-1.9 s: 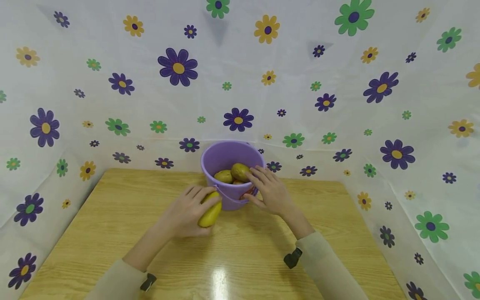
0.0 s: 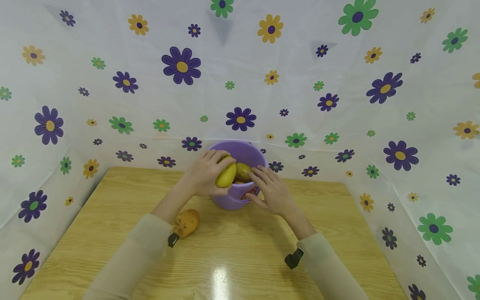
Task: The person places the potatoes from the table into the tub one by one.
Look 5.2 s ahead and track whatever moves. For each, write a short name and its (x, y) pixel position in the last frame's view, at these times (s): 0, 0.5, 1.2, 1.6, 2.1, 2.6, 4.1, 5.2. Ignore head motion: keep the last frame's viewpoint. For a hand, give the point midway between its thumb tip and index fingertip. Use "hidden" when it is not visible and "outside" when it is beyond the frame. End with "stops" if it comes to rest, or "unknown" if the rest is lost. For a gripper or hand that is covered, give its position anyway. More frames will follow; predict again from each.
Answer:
left hand: (235, 173) (237, 169) (238, 167) (238, 166) (236, 166) (239, 165) (227, 178) (209, 196)

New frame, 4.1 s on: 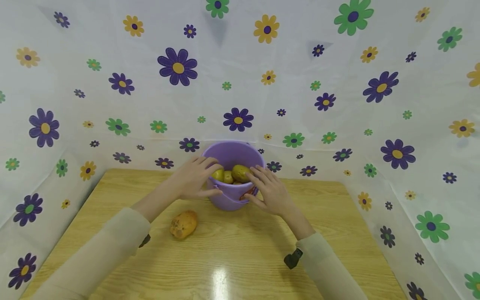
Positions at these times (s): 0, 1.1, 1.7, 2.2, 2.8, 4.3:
left hand: (224, 179) (206, 196) (197, 212) (194, 222) stops

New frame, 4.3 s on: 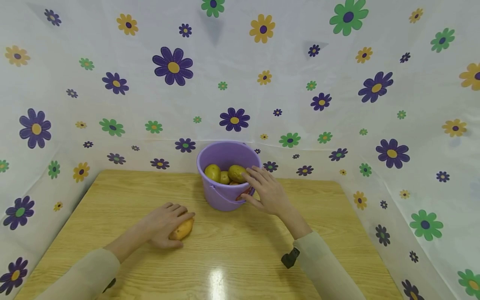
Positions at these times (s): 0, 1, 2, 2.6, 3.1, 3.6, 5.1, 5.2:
orange potato with dark spots: (181, 228) (180, 227) (180, 211) (180, 202) (185, 197) (191, 190) (214, 172) (216, 171)
left hand: (192, 226) (191, 226) (192, 208) (192, 201) (196, 195) (203, 188) (225, 170) (227, 170)

